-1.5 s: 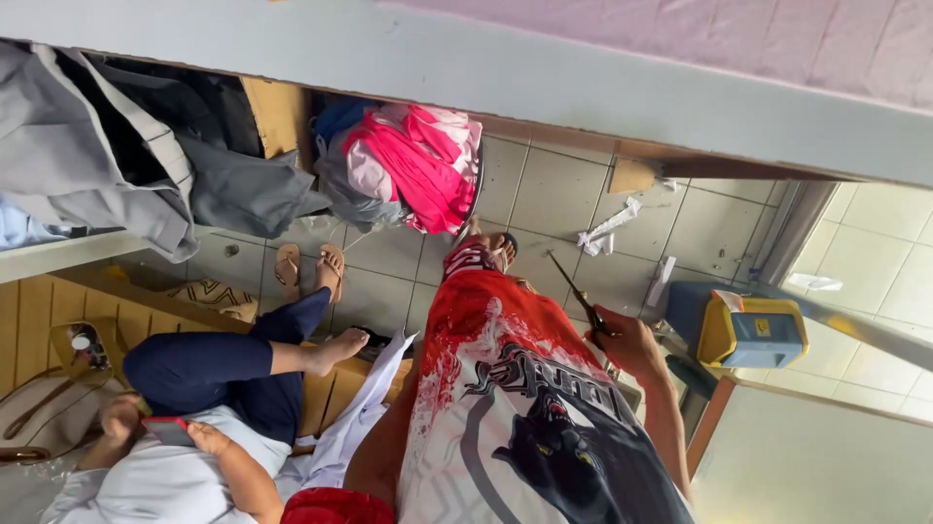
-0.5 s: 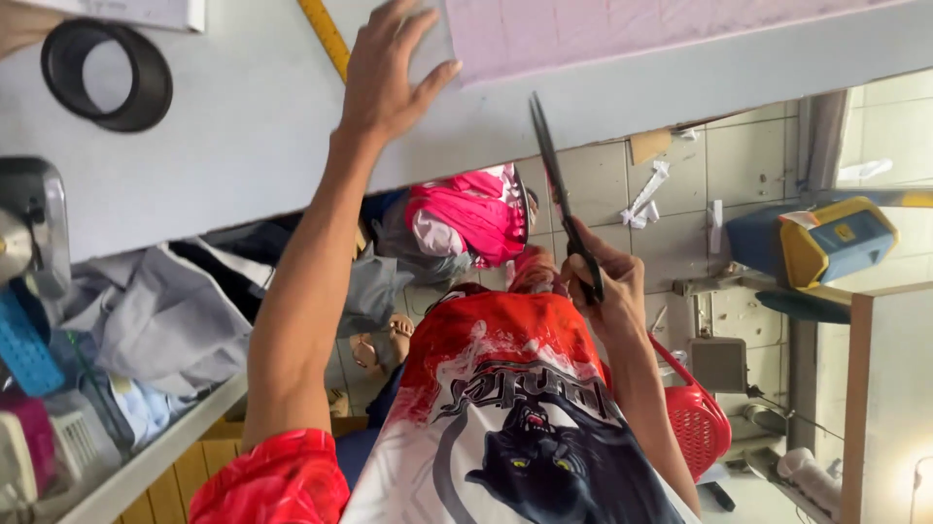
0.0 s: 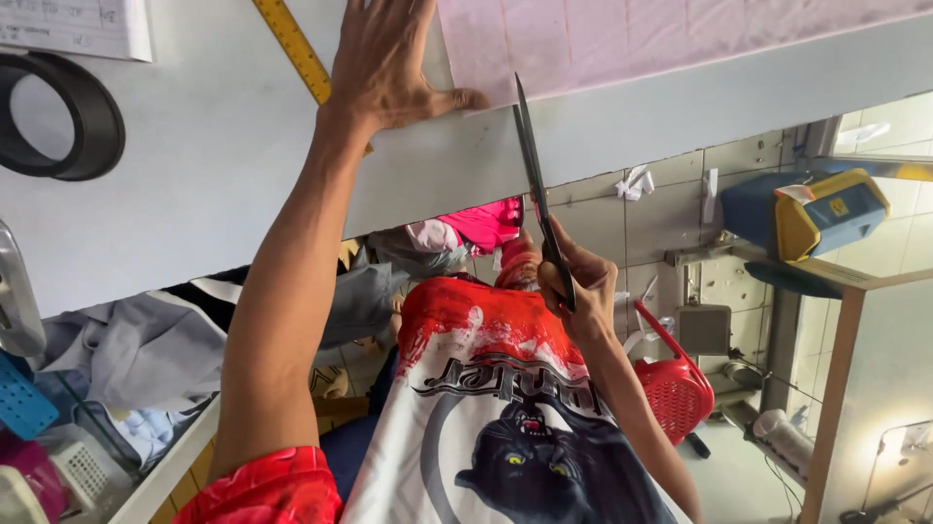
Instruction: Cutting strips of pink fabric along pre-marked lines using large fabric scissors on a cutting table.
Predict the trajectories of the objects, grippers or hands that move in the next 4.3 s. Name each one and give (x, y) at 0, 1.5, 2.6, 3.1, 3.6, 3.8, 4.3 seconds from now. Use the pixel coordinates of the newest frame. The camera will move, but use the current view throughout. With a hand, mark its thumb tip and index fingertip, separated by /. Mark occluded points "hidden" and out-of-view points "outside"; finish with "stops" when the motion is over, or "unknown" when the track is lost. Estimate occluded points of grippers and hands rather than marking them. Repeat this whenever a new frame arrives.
large black fabric scissors: (541, 199) (533, 179) (526, 127) (519, 91) (514, 56) (512, 57) (510, 21)
right hand: (547, 272)/(553, 224) (532, 251)/(543, 206) (525, 204)/(536, 155) (524, 160)/(531, 117) (518, 122)/(523, 83) (514, 135)/(522, 84) (513, 83)/(518, 47)

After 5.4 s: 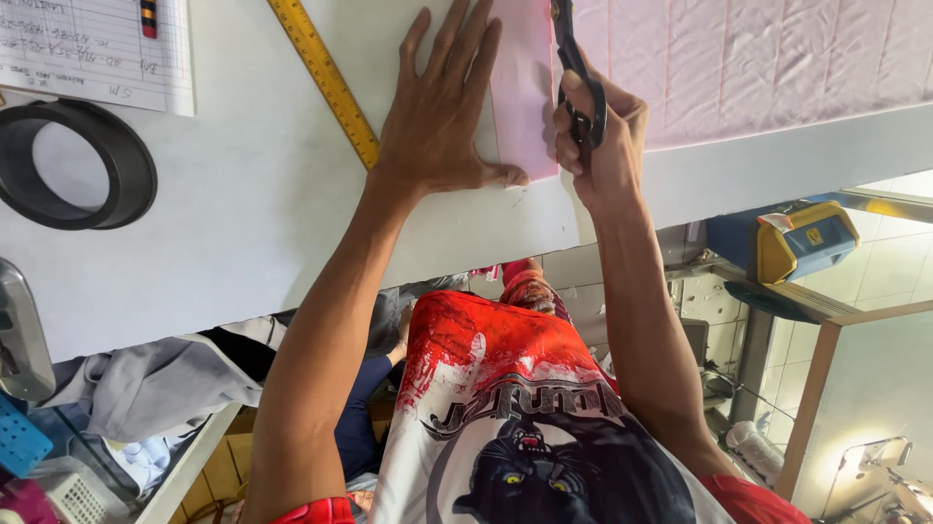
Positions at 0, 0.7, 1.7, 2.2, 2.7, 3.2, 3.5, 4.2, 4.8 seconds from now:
large black fabric scissors: (573, 55) (576, 35) (581, 23) (578, 27) (681, 240) (633, 296) (632, 291) (634, 246) (623, 227)
left hand: (532, 178)/(496, 21) (528, 178)/(493, 19) (527, 184)/(494, 27) (526, 183)/(496, 29) (578, 240)/(571, 140) (642, 262)/(643, 192) (590, 222)/(595, 178) (597, 170)/(576, 29) (595, 165)/(572, 33)
right hand: (567, 78)/(553, 56) (563, 33)/(574, 78) outside/(566, 30) (551, 5)/(558, 29) (671, 316)/(687, 260) (630, 361)/(643, 319) (640, 358)/(638, 307) (637, 306)/(637, 263) (619, 298)/(626, 251)

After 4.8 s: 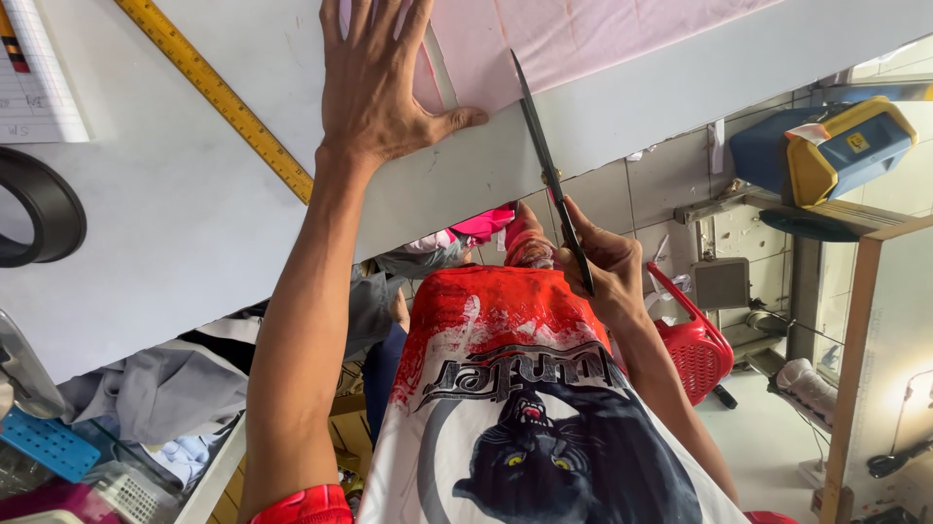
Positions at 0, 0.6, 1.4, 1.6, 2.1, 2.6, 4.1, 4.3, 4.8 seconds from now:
large black fabric scissors: (553, 178) (545, 153) (531, 119) (531, 113) (521, 85) (507, 44) outside outside outside
right hand: (557, 255)/(564, 203) (552, 228)/(558, 181) (540, 202)/(551, 150) (544, 190)/(548, 143) (529, 172)/(536, 114) (517, 125)/(523, 73) (493, 29)/outside outside/(501, 28) outside

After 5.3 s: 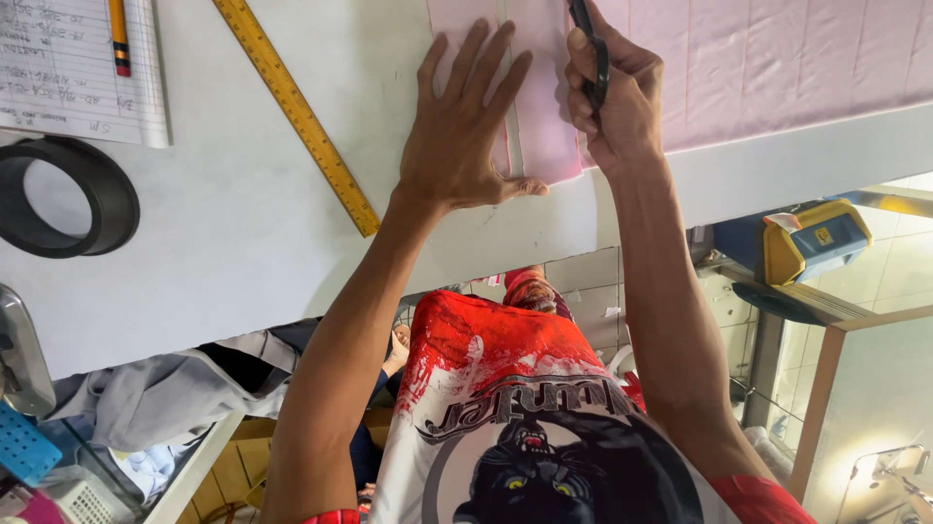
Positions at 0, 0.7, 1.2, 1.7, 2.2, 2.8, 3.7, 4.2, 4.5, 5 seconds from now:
large black fabric scissors: (589, 44) (602, 29) (606, 90) (640, 286) (644, 252) (637, 231) (643, 259) (774, 170) (630, 231) (570, 440)
pink fabric strip with uneven edge: (499, 141) (499, 141) (486, 139) (415, 105) stops
straight pink fabric strip: (545, 95) (545, 95) (537, 107) (488, 65) stops
left hand: (549, 194)/(527, 57) (550, 193)/(526, 58) (546, 139)/(514, 78) (600, 152)/(575, 39) (604, 164)/(582, 39) (605, 163)/(583, 42) (587, 158)/(570, 39) (635, 162)/(630, 121) (548, 368)/(539, 341) (531, 420)/(529, 412)
right hand: (573, 34)/(568, 5) outside/(587, 42) (591, 73)/(588, 89) (643, 360)/(645, 310) (649, 316)/(651, 273) (635, 300)/(640, 257) (647, 321)/(643, 275) (820, 270)/(812, 267) (716, 291)/(715, 288) (639, 494)/(634, 465)

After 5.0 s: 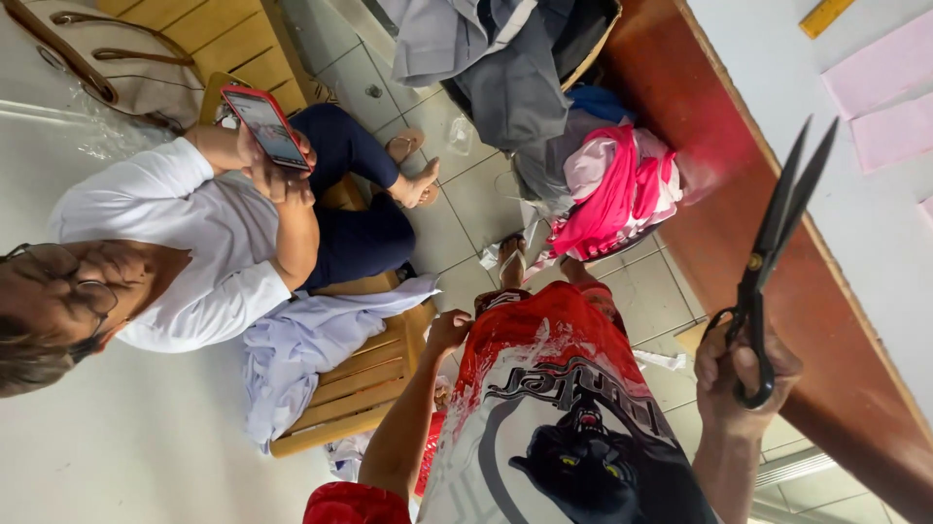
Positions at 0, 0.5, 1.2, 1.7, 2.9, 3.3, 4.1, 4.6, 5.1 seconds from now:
large black fabric scissors: (758, 262) (723, 264) (781, 260) (792, 338) (910, 267) (904, 264) outside outside outside
left hand: (476, 320)/(473, 318) (462, 328)/(463, 327) (475, 311)/(473, 308) (646, 180)/(661, 181) outside outside outside outside outside
right hand: (738, 351)/(728, 346) (694, 349)/(719, 291) (724, 317)/(774, 282) (761, 378)/(778, 355) (859, 294)/(888, 285) (855, 287)/(874, 283) (887, 271)/(912, 267) (912, 257)/outside outside

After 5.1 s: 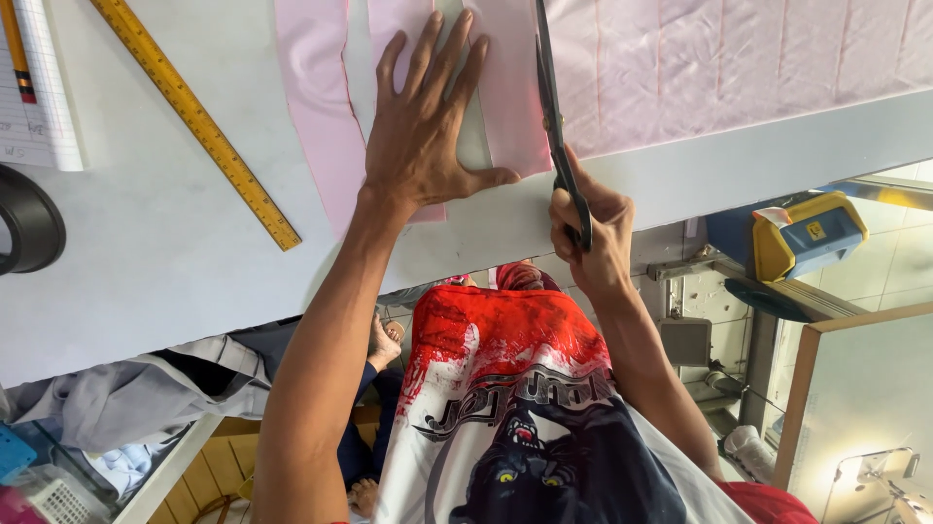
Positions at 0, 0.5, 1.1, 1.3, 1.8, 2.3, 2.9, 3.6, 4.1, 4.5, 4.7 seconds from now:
large black fabric scissors: (553, 125) (553, 107) (546, 79) (553, 68) (543, 53) (553, 43) (555, 29) (561, 24) (554, 19) (558, 32) (610, 83)
straight pink fabric strip: (513, 90) (513, 90) (513, 90) (513, 90) (513, 90) (513, 90) (513, 90) (513, 90) (513, 90) (509, 90) (481, 92)
left hand: (531, 179)/(484, 40) (530, 179)/(481, 38) (534, 176)/(483, 39) (534, 176)/(484, 38) (532, 175)/(482, 39) (528, 178)/(481, 38) (517, 183)/(478, 42) (517, 183)/(478, 42) (520, 182)/(479, 37) (519, 184)/(482, 43) (509, 196)/(457, 54)
right hand: (558, 195)/(561, 146) (559, 181)/(561, 129) (549, 156)/(557, 100) (554, 117)/(555, 72) (541, 108)/(547, 59) (550, 62)/(547, 18) (542, 15)/(534, 37) outside/(564, 44) outside/(546, 25) (534, 11)/(543, 15) (613, 139)/(613, 64)

